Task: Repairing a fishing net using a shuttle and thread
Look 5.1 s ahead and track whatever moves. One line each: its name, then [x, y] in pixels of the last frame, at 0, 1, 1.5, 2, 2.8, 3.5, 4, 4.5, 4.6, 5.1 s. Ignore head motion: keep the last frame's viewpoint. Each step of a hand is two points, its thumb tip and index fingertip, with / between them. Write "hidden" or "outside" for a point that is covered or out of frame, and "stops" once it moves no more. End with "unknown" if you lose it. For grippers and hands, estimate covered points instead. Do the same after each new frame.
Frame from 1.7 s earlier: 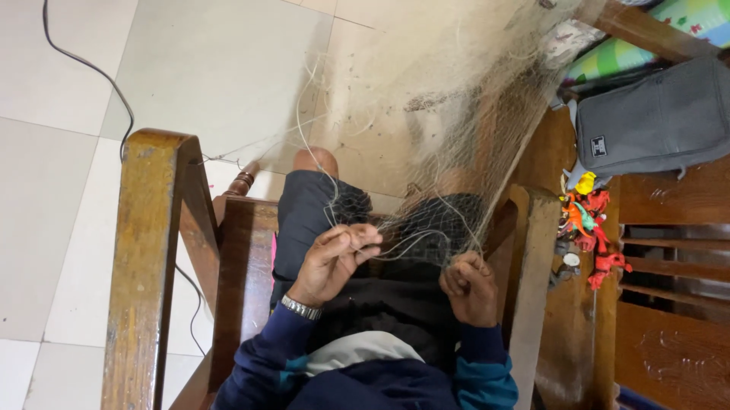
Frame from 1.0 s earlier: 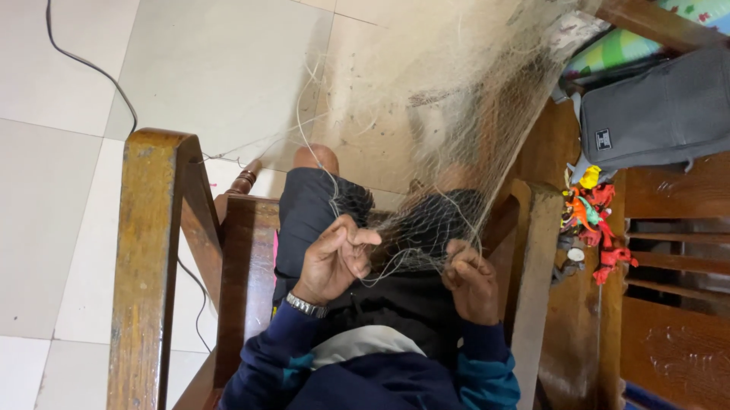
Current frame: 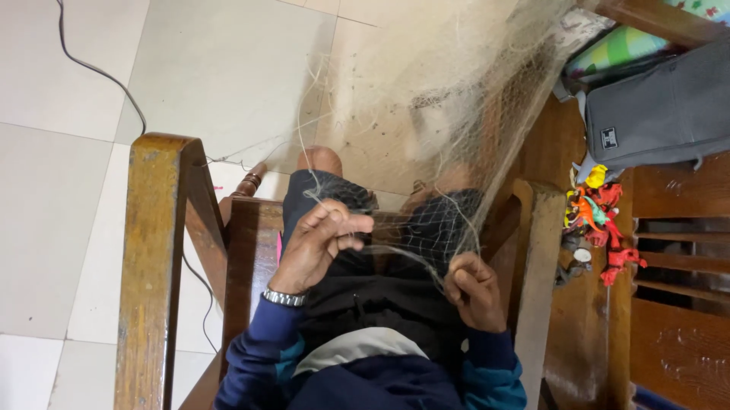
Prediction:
translucent fishing net: [459, 123] [462, 125] [451, 123] [443, 121] [447, 119] [446, 114] [445, 110] [428, 65] [425, 73] [451, 83]
left hand: [337, 213]/[344, 219] [318, 209]/[325, 213] [306, 228]/[314, 230] [305, 225]/[315, 230] [292, 220]/[302, 224] [305, 223]/[314, 227] [286, 211]/[292, 218] outside [155, 25]/[150, 11] [373, 202]/[387, 198]
right hand: [456, 271]/[452, 267] [468, 272]/[466, 261] [465, 285]/[463, 270] [458, 289]/[453, 280] [455, 284]/[446, 262] [456, 284]/[451, 265] [470, 266]/[473, 250] [406, 213]/[404, 203] [388, 202]/[385, 189] [408, 227]/[393, 224]

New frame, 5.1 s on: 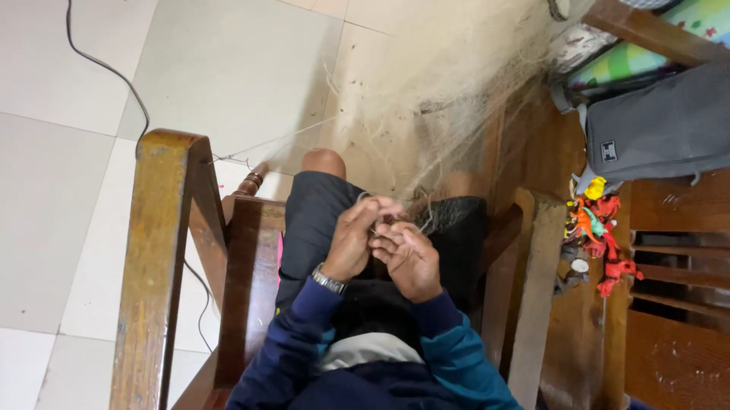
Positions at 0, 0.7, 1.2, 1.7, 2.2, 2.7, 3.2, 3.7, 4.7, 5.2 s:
translucent fishing net: [456, 91] [425, 95] [454, 92] [457, 108] [443, 108] [433, 110] [428, 107] [430, 105] [420, 118] [437, 113]
left hand: [376, 205]/[390, 202] [180, 167]/[212, 155] [101, 4]/[119, 4] [374, 233]/[388, 237] [309, 261]/[320, 260] [321, 262]/[327, 260] [312, 255]/[314, 265] [306, 267]/[297, 267] [295, 202]/[286, 204] [289, 231]/[281, 229]
right hand: [409, 231]/[394, 228] [486, 207]/[481, 204] [468, 251]/[461, 247] [448, 266]/[440, 272] [466, 237]/[474, 236] [472, 269]/[481, 272] [473, 274]/[483, 267] [474, 274]/[487, 275] [408, 281]/[405, 274] [406, 295]/[405, 294]

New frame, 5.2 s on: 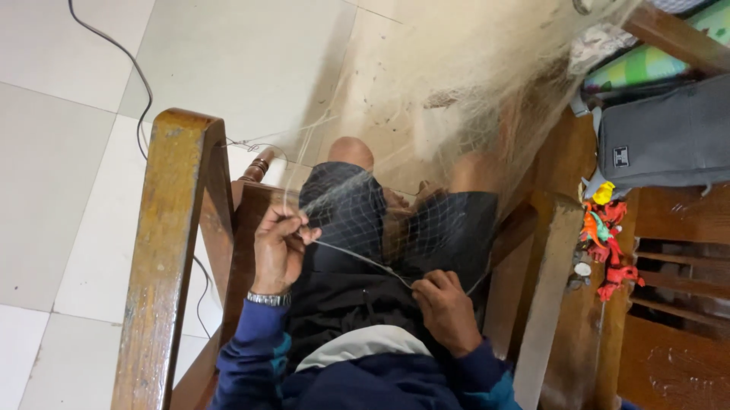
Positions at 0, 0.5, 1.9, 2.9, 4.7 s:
translucent fishing net: [462, 108] [458, 97] [455, 99] [494, 51] [494, 49]
left hand: [302, 222]/[294, 220] [318, 252]/[305, 253] [210, 150]/[231, 156] [203, 49]/[218, 61] [374, 193]/[391, 181]
right hand: [416, 292]/[416, 291] [450, 316]/[458, 316] [432, 325]/[439, 329] [355, 220]/[344, 219] [334, 307]/[321, 266]

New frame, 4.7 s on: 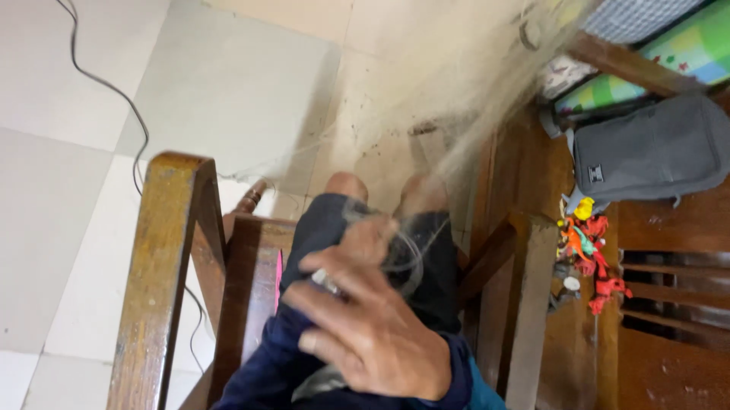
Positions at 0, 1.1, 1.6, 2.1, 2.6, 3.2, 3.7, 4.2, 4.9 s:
translucent fishing net: [451, 97] [433, 90] [434, 81] [454, 104] [462, 113] [455, 114] [419, 122] [432, 138] [444, 146]
right hand: [312, 335]/[300, 297] [421, 187]/[437, 158] [364, 172]/[366, 172] [432, 279]/[417, 275] [361, 267]/[351, 258] [384, 270]/[386, 223] [418, 240]/[424, 237] [562, 319]/[570, 312] [584, 336]/[571, 322]

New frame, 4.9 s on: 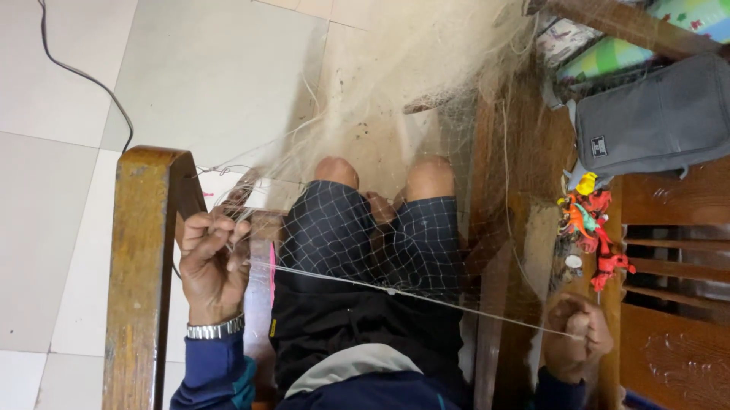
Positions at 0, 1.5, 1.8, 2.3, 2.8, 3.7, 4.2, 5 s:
translucent fishing net: [433, 120] [437, 130] [436, 123] [431, 113] [430, 80] [426, 94] [415, 88] [412, 93]
left hand: [224, 232]/[211, 224] [256, 240]/[243, 243] [255, 227]/[249, 232] [189, 179]/[167, 164] [222, 111]/[221, 94] [312, 251]/[336, 244] [168, 256]/[198, 248] [40, 180]/[77, 169]
right hand: [583, 314]/[570, 299] [587, 313]/[577, 302] [566, 307]/[566, 299] [534, 328]/[506, 312] [367, 233]/[362, 222] [428, 248]/[384, 254] [486, 186]/[492, 179] [492, 250]/[485, 249]

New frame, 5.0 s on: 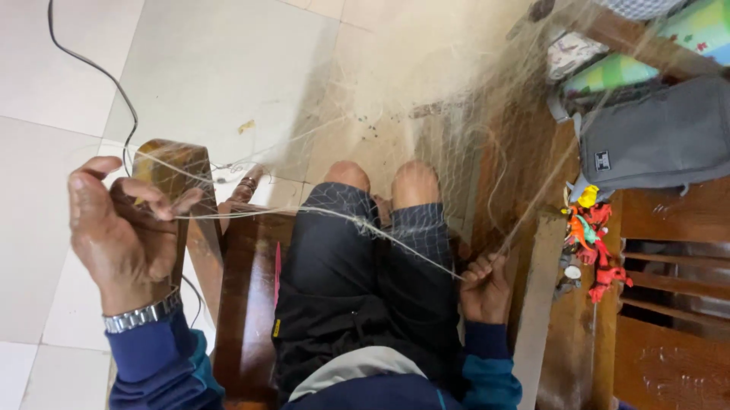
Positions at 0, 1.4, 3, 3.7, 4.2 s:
translucent fishing net: [439, 102] [459, 91] [470, 99] [473, 84] [480, 88]
left hand: [77, 173]/[112, 163] [209, 37]/[189, 18] [384, 239]/[377, 242] [178, 152]/[178, 163] outside
right hand: [502, 260]/[494, 259] [511, 284]/[511, 274] [469, 258]/[473, 258] [476, 203]/[488, 199] [473, 265]/[485, 263]

